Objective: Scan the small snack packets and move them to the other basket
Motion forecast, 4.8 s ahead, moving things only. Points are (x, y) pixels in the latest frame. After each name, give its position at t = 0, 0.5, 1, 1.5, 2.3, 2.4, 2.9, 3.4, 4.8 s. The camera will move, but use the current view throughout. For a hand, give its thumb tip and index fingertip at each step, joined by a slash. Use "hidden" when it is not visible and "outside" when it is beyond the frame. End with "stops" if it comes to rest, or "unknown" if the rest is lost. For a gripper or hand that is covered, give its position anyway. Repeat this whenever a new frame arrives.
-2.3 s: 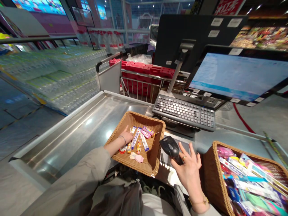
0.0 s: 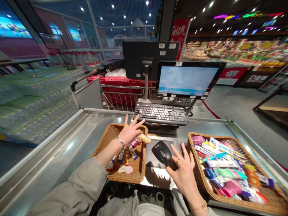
black handheld barcode scanner: (163, 154) (166, 155) (166, 154) (166, 154) (167, 154) (167, 154) (168, 154) (169, 152) (168, 151)
yellow and white candy stick: (144, 139) (149, 138) (149, 137) (149, 134) (150, 133) stops
left hand: (141, 136)/(141, 134) (145, 135)/(145, 133) (146, 135)/(146, 132) (145, 132)/(145, 130) (146, 132)/(146, 129) (146, 132)/(146, 129) (147, 132)/(147, 130) (147, 134)/(147, 132) (147, 136)/(147, 134)
right hand: (168, 164)/(167, 158) (172, 166)/(170, 159) (173, 165)/(170, 157) (173, 165)/(168, 155) (173, 165)/(170, 154) (173, 165)/(169, 155) (174, 164)/(170, 154) stops

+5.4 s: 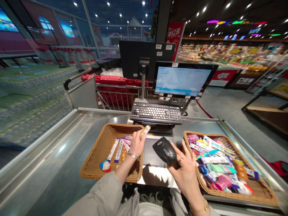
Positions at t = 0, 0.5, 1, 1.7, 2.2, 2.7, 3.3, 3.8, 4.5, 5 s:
black handheld barcode scanner: (165, 151) (165, 151) (166, 151) (167, 152) (167, 153) (167, 155) (191, 158) (218, 167) (244, 186) (209, 162)
yellow and white candy stick: (145, 131) (144, 131) (145, 131) (147, 132) (148, 132) (149, 132) (163, 134) (180, 140) (218, 157) (226, 164)
right hand: (171, 161)/(167, 151) (172, 161)/(168, 150) (172, 161)/(169, 151) (175, 162)/(171, 152) (176, 163)/(171, 154) (176, 165)/(171, 152) (196, 171)/(194, 161) (218, 178)/(220, 170) (241, 194)/(247, 186) (211, 173)/(211, 164)

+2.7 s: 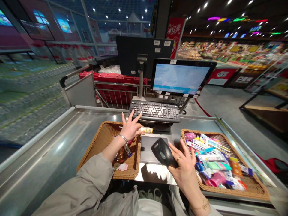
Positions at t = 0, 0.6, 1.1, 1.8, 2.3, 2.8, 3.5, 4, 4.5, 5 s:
black handheld barcode scanner: (163, 152) (187, 156) (213, 165) (238, 182) (204, 159) (171, 151) (156, 153) stops
yellow and white candy stick: (146, 130) (161, 132) (178, 138) (214, 154) (221, 161) stops
left hand: (143, 131)/(143, 128) (159, 134)/(159, 129) (179, 139)/(179, 134) (209, 146)/(225, 143) (173, 135)/(177, 127) (126, 138)/(127, 133) (114, 148)/(118, 146) (118, 149)/(116, 146) unknown
right hand: (172, 162)/(167, 150) (191, 168)/(190, 158) (212, 174)/(215, 167) (234, 190)/(241, 182) (206, 170)/(206, 161) (175, 161)/(173, 153) (160, 161)/(158, 154) (158, 161)/(157, 153) (160, 161)/(158, 154) (161, 161)/(159, 155)

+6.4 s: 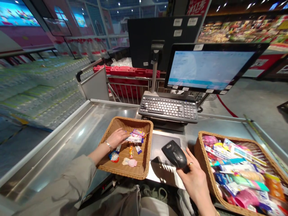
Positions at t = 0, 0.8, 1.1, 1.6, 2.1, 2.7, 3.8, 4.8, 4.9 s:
black handheld barcode scanner: (175, 154) (178, 156) (177, 157) (177, 156) (179, 157) (177, 154) (176, 158) (183, 158) (186, 159)
white stick pack with purple ends: (134, 139) (133, 146) (135, 145) (135, 145) (136, 144) (139, 134) (133, 139) (168, 134) (172, 134)
left hand: (127, 141)/(130, 137) (127, 146)/(127, 141) (128, 146)/(129, 143) (129, 146)/(130, 142) (129, 147)/(130, 143) (134, 133)/(136, 131) (127, 141)/(128, 138) (156, 134)/(159, 129) (160, 134)/(162, 129)
right hand: (179, 164)/(178, 152) (182, 167)/(181, 154) (180, 167)/(180, 154) (181, 167)/(181, 154) (182, 168)/(182, 155) (182, 166)/(181, 152) (181, 170)/(181, 156) (191, 172)/(189, 155) (194, 172)/(192, 155)

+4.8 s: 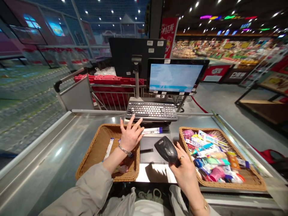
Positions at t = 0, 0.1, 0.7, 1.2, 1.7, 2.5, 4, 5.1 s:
black handheld barcode scanner: (166, 150) (169, 150) (171, 151) (185, 152) (214, 158) (263, 185) (155, 145) (155, 145)
white stick pack with purple ends: (152, 131) (154, 131) (160, 131) (165, 131) (182, 137) (218, 139) (201, 150) (201, 150)
right hand: (173, 160)/(171, 146) (175, 161)/(173, 146) (178, 161)/(174, 148) (187, 161)/(189, 148) (211, 167)/(215, 160) (251, 188)/(253, 192) (158, 153)/(157, 147) (158, 153)/(157, 146)

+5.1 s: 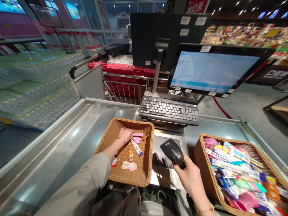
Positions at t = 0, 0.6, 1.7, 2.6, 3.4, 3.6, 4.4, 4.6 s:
black handheld barcode scanner: (172, 152) (172, 153) (179, 157) (180, 159) (187, 168) (188, 167) (193, 167) (197, 167)
small pink snack packet: (137, 136) (134, 140) (136, 140) (137, 140) (167, 141) (170, 141) (175, 140) (180, 140)
left hand: (133, 135)/(133, 134) (131, 141)/(129, 141) (132, 147)/(133, 142) (134, 140)/(136, 138) (163, 141)/(165, 137) (167, 141)/(168, 137) (172, 138)/(174, 136) (177, 139)/(178, 135)
right hand: (176, 163)/(174, 154) (176, 165)/(174, 155) (184, 170)/(181, 160) (186, 173)/(182, 159) (200, 185)/(193, 165) (200, 184)/(194, 166) (206, 182)/(200, 164) (210, 183)/(203, 165)

